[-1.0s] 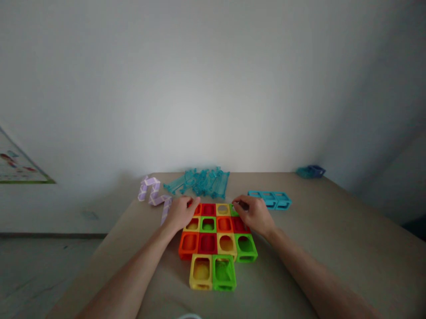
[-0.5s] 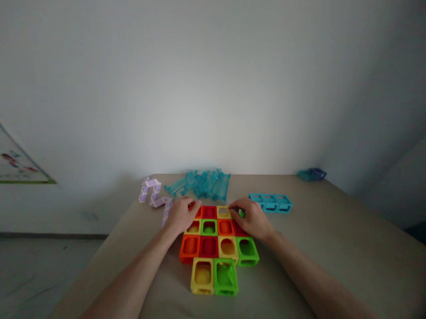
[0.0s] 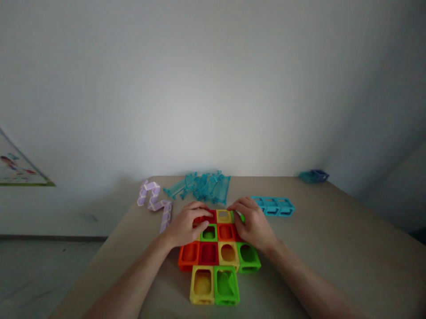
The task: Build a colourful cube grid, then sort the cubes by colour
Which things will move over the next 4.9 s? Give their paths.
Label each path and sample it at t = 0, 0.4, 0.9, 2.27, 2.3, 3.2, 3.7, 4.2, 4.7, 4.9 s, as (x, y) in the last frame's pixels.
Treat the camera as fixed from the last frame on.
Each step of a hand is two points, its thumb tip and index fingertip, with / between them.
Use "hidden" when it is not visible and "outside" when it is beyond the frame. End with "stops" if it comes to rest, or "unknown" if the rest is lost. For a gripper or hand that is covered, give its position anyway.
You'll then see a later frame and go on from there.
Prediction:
green cube: (209, 233) (208, 234) (208, 228) (213, 219) (213, 216) (216, 232) (210, 222) (205, 218) (188, 198) (181, 198)
green cube: (249, 257) (249, 257) (249, 257) (249, 257) (249, 257) (242, 254) (252, 226) (229, 218) (254, 213) (256, 230)
left hand: (207, 222)/(214, 217) (209, 225)/(210, 222) (202, 209)/(201, 220) (208, 228)/(210, 209) (209, 227)/(209, 209) (212, 245)/(213, 223) (208, 234)/(209, 215) (209, 229)/(207, 209) (195, 202)/(185, 202) (188, 198)/(178, 203)
right hand: (237, 213)/(228, 213) (225, 226)/(219, 220) (224, 228)/(218, 217) (224, 213)/(222, 205) (228, 210)/(228, 202) (239, 253)/(255, 263) (245, 235)/(246, 240) (230, 216)/(234, 221) (258, 207)/(264, 213) (256, 220)/(258, 223)

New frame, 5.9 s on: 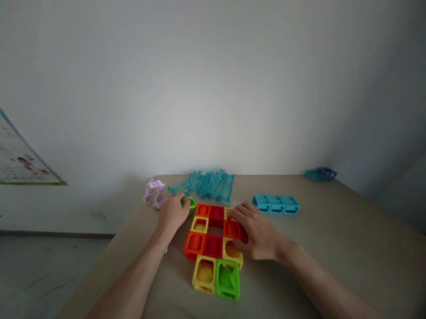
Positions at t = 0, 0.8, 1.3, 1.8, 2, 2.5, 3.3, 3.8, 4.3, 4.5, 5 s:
orange cube: (202, 211) (201, 212) (196, 202) (204, 205) (209, 219) (201, 203) (191, 197) (197, 200) (190, 204) (185, 198) (191, 199)
orange cube: (194, 245) (194, 245) (194, 245) (194, 245) (194, 245) (198, 237) (204, 224) (221, 204) (217, 204) (209, 197) (211, 198)
green cube: (190, 204) (192, 212) (193, 219) stops
left hand: (187, 196)/(188, 199) (203, 209)/(203, 209) (192, 193)/(196, 199) (194, 197)/(200, 201) (205, 207)/(208, 214) (198, 195)/(204, 201) (190, 189)/(193, 197) (206, 205)/(204, 198) (210, 215)/(202, 195) (202, 201)/(195, 189) (206, 199)/(200, 194)
right hand: (236, 241)/(230, 225) (237, 246)/(226, 226) (239, 246)/(227, 228) (237, 245)/(222, 226) (238, 244)/(224, 229) (190, 262)/(189, 251) (219, 212)/(215, 219) (224, 204)/(222, 198) (223, 212)/(220, 193) (237, 231)/(222, 230) (229, 234)/(225, 236)

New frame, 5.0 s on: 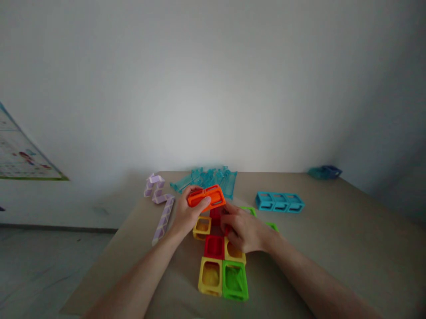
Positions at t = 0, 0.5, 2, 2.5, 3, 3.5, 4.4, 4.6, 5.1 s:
orange cube: (196, 198) (192, 197) (193, 200) (196, 204) (195, 201) (196, 203) (196, 206) stops
orange cube: (214, 196) (210, 193) (213, 199) (216, 206) (215, 200) (215, 203) (216, 206) stops
orange cube: (228, 229) (227, 214) (234, 199) (241, 202) (235, 201) (236, 203) (236, 207) stops
left hand: (209, 197)/(203, 192) (204, 193)/(198, 190) (207, 206)/(200, 189) (209, 213)/(204, 193) (209, 210)/(202, 190) (209, 215)/(204, 194) (209, 218)/(205, 196) (210, 220)/(206, 198) (212, 220)/(209, 198)
right hand: (232, 232)/(228, 234) (239, 218)/(238, 215) (236, 203)/(236, 185) (238, 199)/(231, 190) (232, 208)/(235, 183) (237, 216)/(241, 178) (224, 220)/(227, 197) stops

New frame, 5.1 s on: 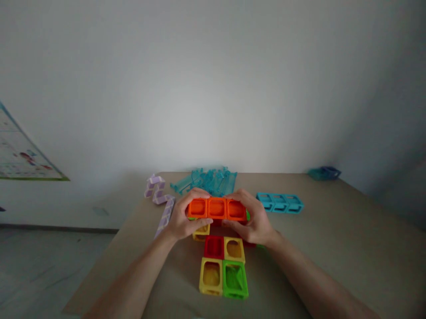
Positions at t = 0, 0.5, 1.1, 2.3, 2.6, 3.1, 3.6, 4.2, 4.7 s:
orange cube: (198, 208) (199, 202) (208, 208) (307, 245) (307, 245) (321, 244) (312, 241) stops
orange cube: (217, 208) (218, 202) (228, 208) (331, 249) (331, 252) (344, 252) (336, 244) stops
orange cube: (236, 210) (237, 205) (243, 209) (351, 252) (343, 258) hidden hidden (361, 247) (361, 247)
left hand: (212, 220)/(209, 199) (209, 213)/(205, 193) (213, 218)/(210, 195) (198, 203)/(199, 192) (197, 202)/(198, 192) (199, 204)/(200, 193) (201, 205)/(204, 198) (208, 209)/(212, 203) (210, 215)/(214, 205)
right hand: (225, 220)/(225, 201) (229, 215)/(230, 192) (237, 213)/(227, 194) (314, 216)/(301, 203) (307, 219)/(305, 202) (318, 220)/(306, 205) (315, 217)/(305, 199) (231, 212)/(225, 208) (235, 214)/(230, 203)

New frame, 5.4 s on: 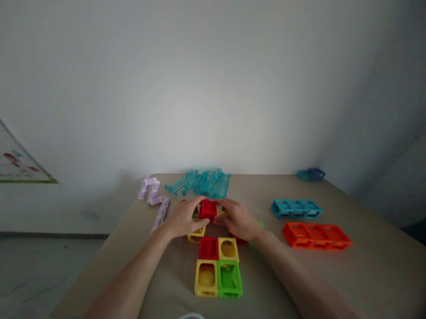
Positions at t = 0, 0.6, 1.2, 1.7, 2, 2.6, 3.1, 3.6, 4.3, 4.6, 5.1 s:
red cube: (208, 210) (200, 199) (206, 206) (200, 201) (191, 197) (200, 209) (204, 220) (206, 212) (199, 199) (187, 193) (182, 188)
red cube: (209, 248) (209, 248) (211, 247) (207, 238) (208, 229) (207, 235) (208, 245) (208, 232) (201, 219) (197, 208) (191, 194)
red cube: (241, 240) (241, 240) (241, 240) (241, 240) (241, 240) (241, 240) hidden hidden hidden hidden (232, 220)
green cube: (230, 278) (230, 278) (230, 278) (222, 281) (218, 273) (229, 270) (235, 274) (228, 266) (191, 279) (206, 256) (205, 255)
yellow cube: (206, 277) (206, 277) (206, 277) (201, 267) (201, 254) (208, 263) (212, 274) (207, 261) (186, 247) (193, 238) (192, 240)
yellow cube: (228, 249) (228, 249) (228, 249) (224, 254) (224, 252) (224, 249) (223, 246) (222, 232) (222, 230) (218, 239) (217, 235)
yellow cube: (220, 213) (222, 215) (221, 202) stops
green cube: (236, 216) (234, 218) (236, 207) stops
left hand: (207, 219)/(209, 202) (201, 203)/(197, 196) (208, 211)/(202, 203) (206, 205)/(197, 200) (204, 204)/(195, 196) (205, 222)/(208, 209) (207, 241)/(209, 212) (211, 220)/(213, 195) (200, 204)/(199, 191) (190, 194)/(185, 185) (181, 186)/(185, 180)
right hand: (219, 217)/(210, 203) (218, 225)/(217, 220) (204, 257)/(216, 244) (205, 245)/(217, 238) (208, 235)/(216, 233) (213, 228)/(210, 228) (212, 232)/(216, 216) (222, 215)/(219, 209) (223, 216)/(221, 209) (212, 231)/(208, 217) (235, 225)/(224, 212)

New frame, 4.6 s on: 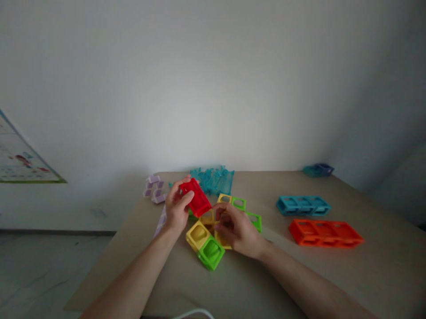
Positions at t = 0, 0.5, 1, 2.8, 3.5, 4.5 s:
red cube: (190, 191) (185, 186) (209, 206) (182, 184) (191, 187) (259, 179)
red cube: (200, 206) (194, 192) (216, 225) (197, 188) (206, 195) (274, 181)
red cube: hidden (236, 218) (234, 216) (215, 193) (223, 205) (287, 182)
green cube: (254, 222) hidden hidden (243, 211) (246, 228) (246, 228)
left hand: (193, 191)/(189, 182) (184, 183)/(188, 178) (212, 207)/(215, 193) (204, 194)/(180, 172) (211, 202)/(183, 176) (207, 200)/(186, 172)
right hand: (217, 228)/(212, 215) (240, 223)/(229, 209) (231, 214)/(228, 208) (234, 208)/(234, 190) (238, 201)/(238, 190) (282, 186)/(272, 176)

